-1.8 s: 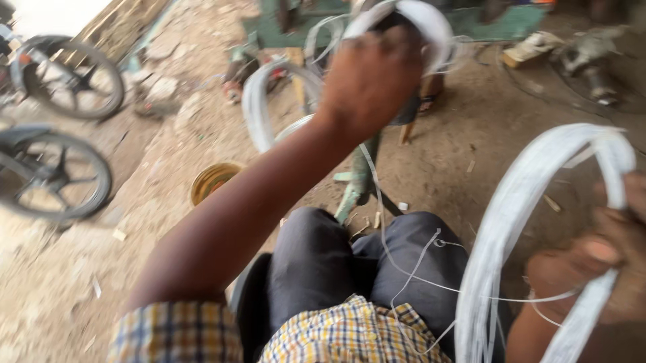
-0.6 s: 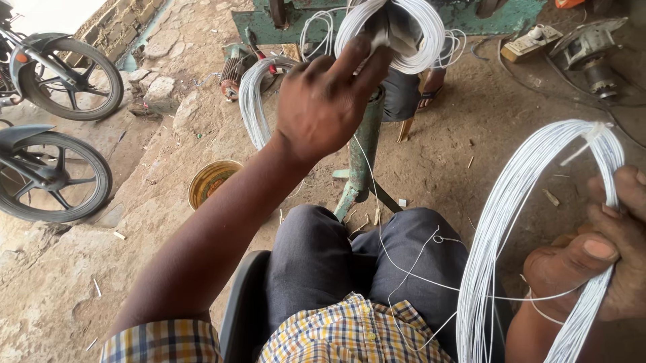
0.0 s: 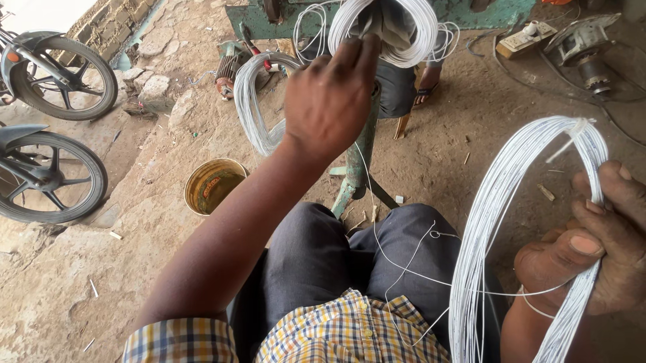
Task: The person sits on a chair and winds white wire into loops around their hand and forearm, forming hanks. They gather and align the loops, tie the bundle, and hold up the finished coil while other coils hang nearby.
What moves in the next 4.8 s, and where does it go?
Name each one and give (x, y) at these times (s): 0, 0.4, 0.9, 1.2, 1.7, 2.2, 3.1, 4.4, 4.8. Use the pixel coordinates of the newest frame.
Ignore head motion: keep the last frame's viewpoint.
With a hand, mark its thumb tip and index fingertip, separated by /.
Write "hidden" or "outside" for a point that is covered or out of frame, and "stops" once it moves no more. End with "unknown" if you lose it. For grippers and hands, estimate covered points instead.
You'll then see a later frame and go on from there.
white wire coil: (520, 237) (522, 239) (518, 241) (447, 235) (417, 208) (419, 205) (427, 187) (418, 196) (424, 194)
left hand: (369, 59)/(366, 41) (369, 47)/(368, 56) (369, 70)/(365, 52) (408, 167)/(424, 135) (397, 113)/(392, 67) (386, 95)/(386, 69) (375, 135)/(367, 120) (372, 129)/(367, 98) (366, 135)/(363, 107)
right hand: (583, 230)/(585, 199) (595, 234)/(594, 198) (587, 227)/(585, 191) (476, 174)/(474, 147) (427, 98)/(422, 75) (420, 75)/(429, 67) (443, 110)/(435, 86) (453, 129)/(436, 111) (453, 119)/(428, 103)

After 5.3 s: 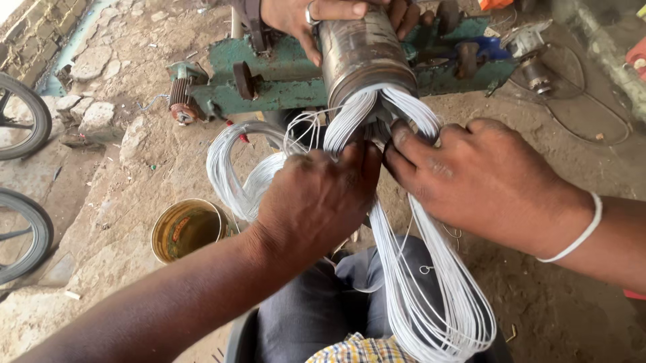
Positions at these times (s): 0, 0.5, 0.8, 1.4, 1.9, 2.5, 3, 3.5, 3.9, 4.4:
white wire coil: (424, 252) (409, 239) (409, 243) (398, 208) (400, 187) (397, 188) (393, 173) (394, 157) (394, 155) (395, 134)
left hand: (357, 186)/(354, 151) (350, 191)/(359, 158) (361, 212)/(366, 180) (359, 197)/(354, 173) (372, 184)/(363, 144) (358, 189)/(356, 158) (361, 191)/(361, 158) (368, 180)/(375, 140) (364, 179)/(365, 153) (365, 198)/(367, 161)
right hand: (438, 168)/(417, 149) (445, 171)/(406, 151) (443, 191)/(416, 172) (456, 185)/(425, 166) (452, 168)/(425, 149) (434, 179)/(423, 160) (439, 173)/(416, 150) (431, 157)/(416, 140) (437, 184)/(415, 154) (414, 177)/(410, 153)

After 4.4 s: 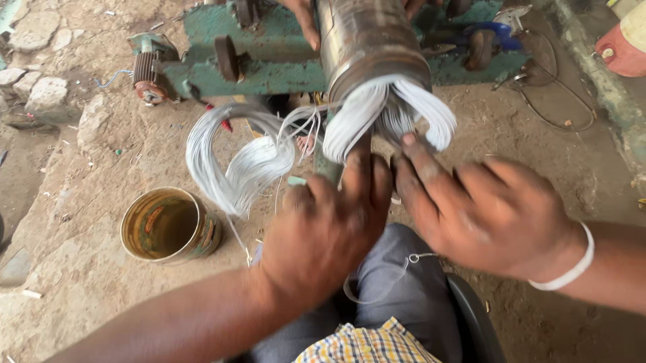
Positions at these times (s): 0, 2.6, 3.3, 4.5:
white wire coil: (396, 126) (379, 129) stops
left hand: (361, 193)/(364, 154) (360, 165)/(373, 131) (355, 133)/(345, 124) (361, 192)/(371, 179)

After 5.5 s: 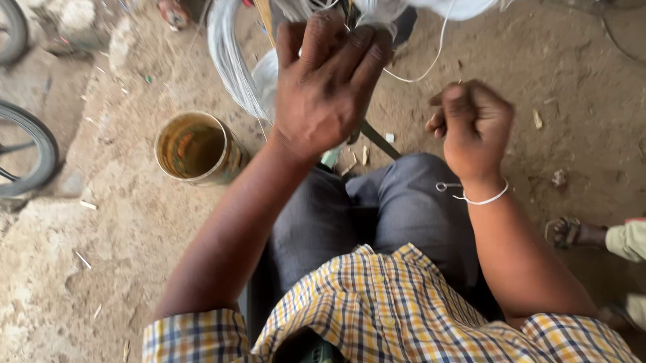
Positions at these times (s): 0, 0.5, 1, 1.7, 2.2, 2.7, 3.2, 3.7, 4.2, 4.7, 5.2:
thin wooden stick: hidden hidden (268, 191) (444, 205) (597, 126) (555, 158) (548, 155) (492, 159) (484, 155) (479, 151) (486, 158)
left hand: (376, 65)/(382, 36) (290, 135)/(285, 132) (253, 161)/(252, 162) (310, 124)/(308, 125) (385, 54)/outside (349, 41)/(386, 4) (352, 51)/(380, 11) (357, 62)/(389, 18) (352, 65)/(385, 24) (355, 69)/(385, 32) (367, 63)/(392, 42)
right hand: (445, 97)/(436, 112) (438, 168)/(434, 172) (427, 169)/(422, 172) (430, 205)/(420, 177) (571, 108)/(571, 87) (470, 65)/(482, 34) (449, 71)/(455, 40) (415, 61)/(414, 14) (410, 56)/(410, 2) (404, 52)/(408, 11) (403, 54)/(402, 4)

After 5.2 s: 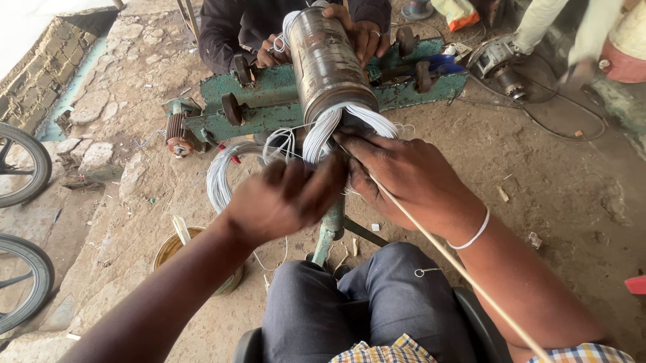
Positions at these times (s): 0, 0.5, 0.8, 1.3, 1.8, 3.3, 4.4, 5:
thin wooden stick: (439, 245) (389, 285) (367, 277) (341, 261) (322, 227) (396, 104) (545, 161) (502, 211)
left hand: (329, 179)/(343, 165) (361, 42)/(357, 37) (351, 55)/(349, 43) (337, 52)/(337, 51) (313, 65)/(315, 65) (339, 51)/(350, 55) unknown
right hand: (354, 171)/(347, 138) (337, 177)/(342, 147) (327, 166)/(336, 141) (324, 169)/(329, 137) (320, 158)/(321, 127) (344, 128)/(364, 110) (545, 174)/(562, 156) (459, 200)/(486, 180)

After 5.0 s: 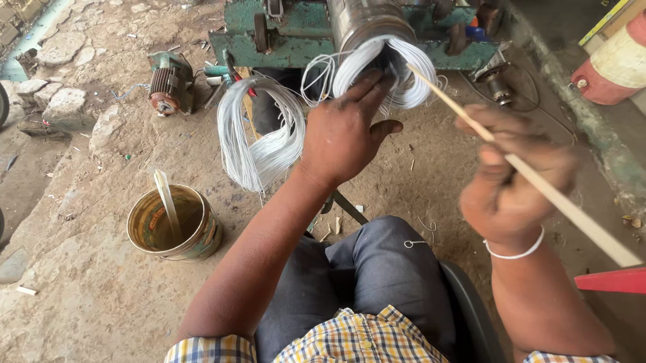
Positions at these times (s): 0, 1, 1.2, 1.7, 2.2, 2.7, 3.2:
thin wooden stick: (520, 166) (540, 23) (471, 8) (568, 43) (451, 152) (431, 143) (420, 135)
left hand: (400, 130)/(388, 73) (402, 105)/(395, 93) (398, 103)/(392, 88) (400, 97)/(397, 78) (398, 97)/(391, 79) (393, 108)/(389, 74) (395, 111)/(389, 69)
right hand: (481, 153)/(505, 138) (488, 11)/outside outside (524, 40)/(506, 36) (432, 138)/(424, 114) (422, 132)/(416, 108) (412, 118)/(408, 99)

